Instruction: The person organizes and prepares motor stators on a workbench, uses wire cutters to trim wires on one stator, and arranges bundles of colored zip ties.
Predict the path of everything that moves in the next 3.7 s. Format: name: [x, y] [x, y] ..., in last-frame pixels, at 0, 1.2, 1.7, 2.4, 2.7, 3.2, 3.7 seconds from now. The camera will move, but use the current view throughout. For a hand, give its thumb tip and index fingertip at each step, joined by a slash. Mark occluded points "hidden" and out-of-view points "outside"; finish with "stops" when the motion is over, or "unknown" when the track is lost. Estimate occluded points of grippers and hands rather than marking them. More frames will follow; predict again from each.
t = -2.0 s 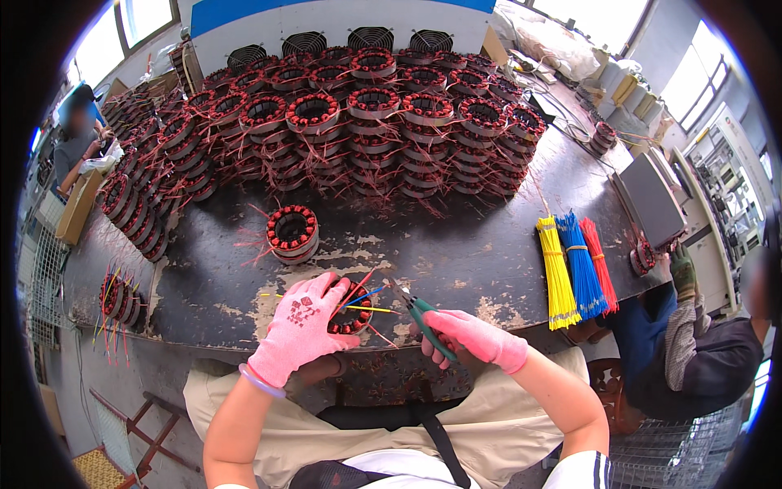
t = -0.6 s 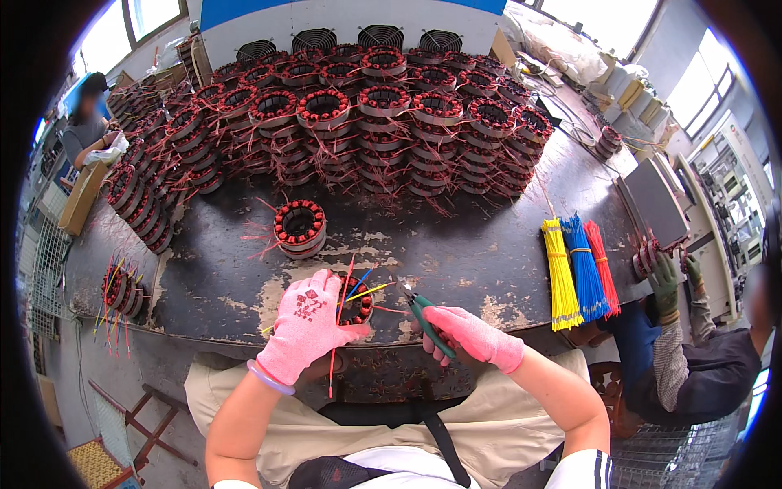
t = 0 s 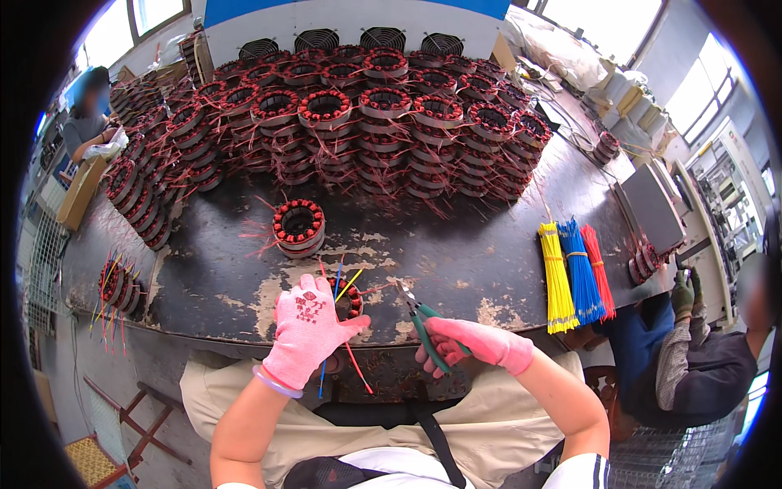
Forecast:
red-wound stator with colored leads: [343, 302] [258, 318] [189, 312] [177, 319] [85, 296] [110, 266] [109, 267]
green-handled wire cutters: [423, 317] [369, 304] [205, 239] stops
left hand: [362, 322]/[317, 289] [268, 350]/[246, 293] [197, 335]/[174, 293] [195, 338]/[167, 305] [101, 311]/[77, 279] [121, 279]/[104, 256] [119, 275]/[102, 257]
right hand: [428, 319]/[418, 350] [373, 338]/[379, 279] [205, 261]/[221, 225] [428, 252]/[426, 218] [388, 331]/[374, 295] [390, 330]/[378, 294] unknown

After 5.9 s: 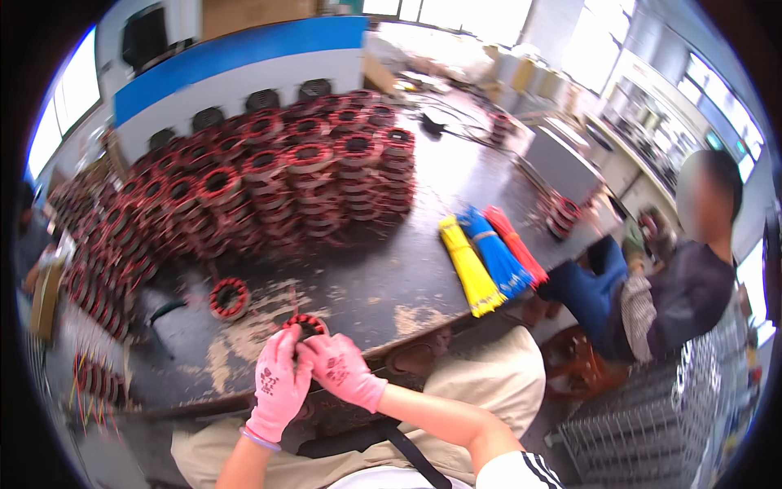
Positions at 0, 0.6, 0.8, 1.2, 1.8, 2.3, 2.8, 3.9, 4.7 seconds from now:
red-wound stator ring: [304, 334] [313, 348] [314, 346] [302, 359] [306, 365] [307, 368] [306, 369] [319, 361] [315, 360]
single yellow lead wire: hidden hidden hidden [486, 319] [282, 356] [288, 353] [282, 357] [290, 352] [290, 351]
left hand: [309, 358]/[295, 328] [318, 379]/[313, 358] [334, 374]/[325, 351] [319, 387]/[309, 356] [306, 347]/[308, 333] [311, 343]/[314, 329] [308, 349]/[311, 334] [323, 342]/[320, 329] [321, 344]/[320, 327]
right hand: [310, 364]/[303, 348] [483, 295]/[492, 297] [492, 291]/[501, 292] [493, 343]/[490, 343] [343, 372]/[346, 366] [327, 336]/[324, 324] [349, 328]/[349, 315] [367, 330]/[367, 324] [352, 367]/[352, 360]

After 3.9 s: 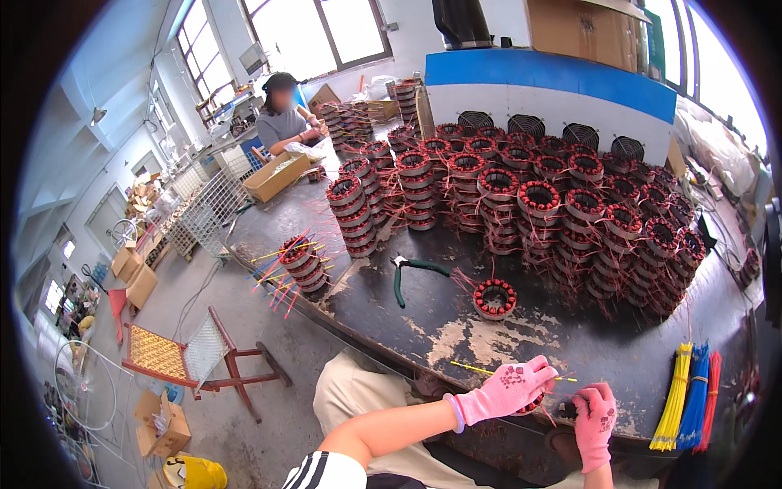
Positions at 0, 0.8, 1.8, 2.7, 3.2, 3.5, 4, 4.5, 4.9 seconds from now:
left hand: [544, 386]/[551, 374] [543, 387]/[553, 373] [537, 382]/[548, 370] [541, 395]/[548, 386] [544, 399]/[550, 390] stops
right hand: [579, 400]/[583, 396] [546, 421]/[551, 416] [545, 386]/[539, 384] [559, 399]/[561, 389] [562, 393]/[562, 387] [562, 394]/[567, 386] [555, 404]/[547, 406] [559, 396]/[557, 396] [555, 406]/[547, 410]

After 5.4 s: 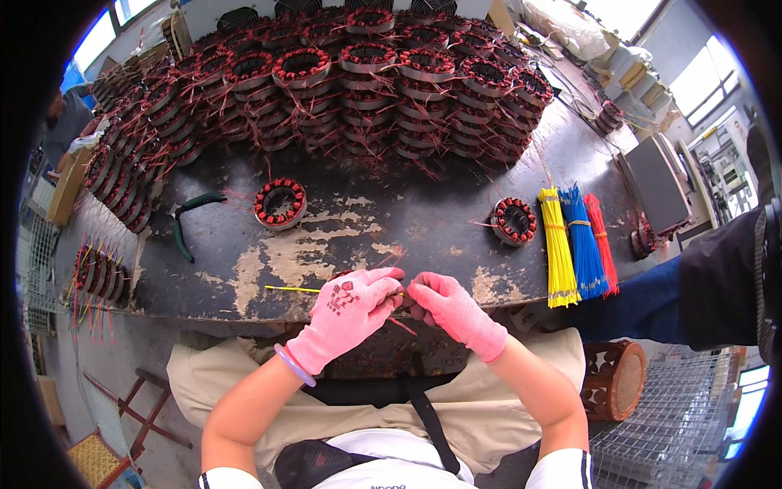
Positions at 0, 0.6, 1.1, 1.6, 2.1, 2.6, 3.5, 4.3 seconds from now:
single yellow lead wire: [337, 292] [333, 295] [323, 294] [323, 292] [326, 292] [324, 300] stops
left hand: [393, 300]/[394, 291] [387, 302]/[388, 294] [376, 301]/[378, 292] [379, 304]/[380, 295] [382, 303]/[379, 293] [353, 282]/[359, 267] [349, 276]/[350, 264] [357, 280]/[357, 263]
right hand: [407, 296]/[410, 296] [433, 297]/[432, 305] [391, 296]/[396, 296] [400, 304]/[406, 299] [394, 294]/[394, 285] [393, 296]/[394, 284] [594, 276]/[600, 278] [616, 307]/[617, 310]

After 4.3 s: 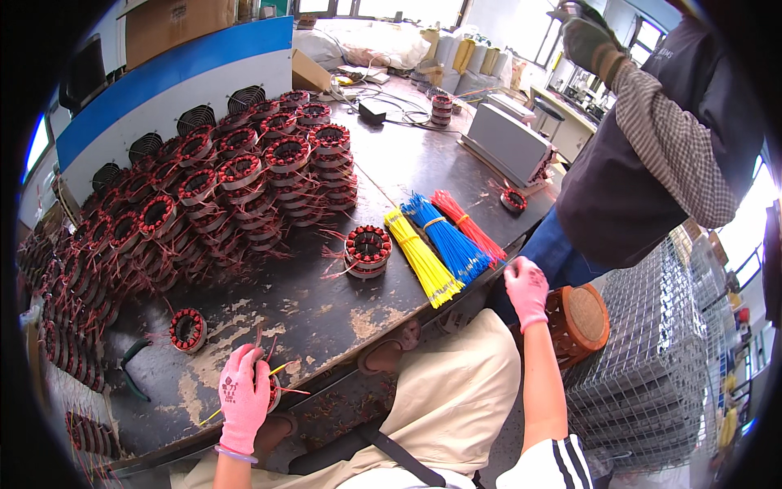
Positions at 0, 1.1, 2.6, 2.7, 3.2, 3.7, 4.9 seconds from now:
single blue lead wire: [492, 276] [213, 423] [237, 394] stops
left hand: [262, 366]/[257, 354] [261, 397]/[260, 385] [278, 374]/[274, 364] [279, 373]/[275, 364] [278, 371]/[276, 363] [281, 372]/[280, 363] [283, 374]/[282, 366]
right hand: [508, 267]/[512, 268] [303, 373]/[298, 359] [285, 356]/[280, 351] [283, 356]/[280, 350] [295, 369]/[284, 353] [293, 370]/[284, 355] [294, 362]/[303, 361]

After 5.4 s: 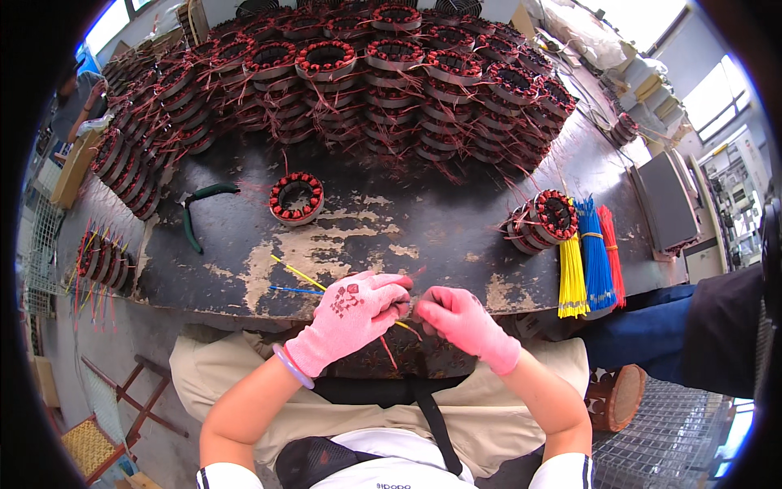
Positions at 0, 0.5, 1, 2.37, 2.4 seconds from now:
single yellow lead wire: [338, 295] [326, 295] stops
single blue lead wire: [340, 295] [328, 294] stops
left hand: [397, 307]/[400, 298] [385, 302]/[390, 294] [391, 304]/[394, 293] [350, 281]/[360, 260] [353, 281]/[362, 260]
right hand: [424, 303]/[421, 313] [408, 308]/[411, 296] [408, 310]/[407, 290] [610, 291]/[613, 293] [611, 292]/[614, 295]

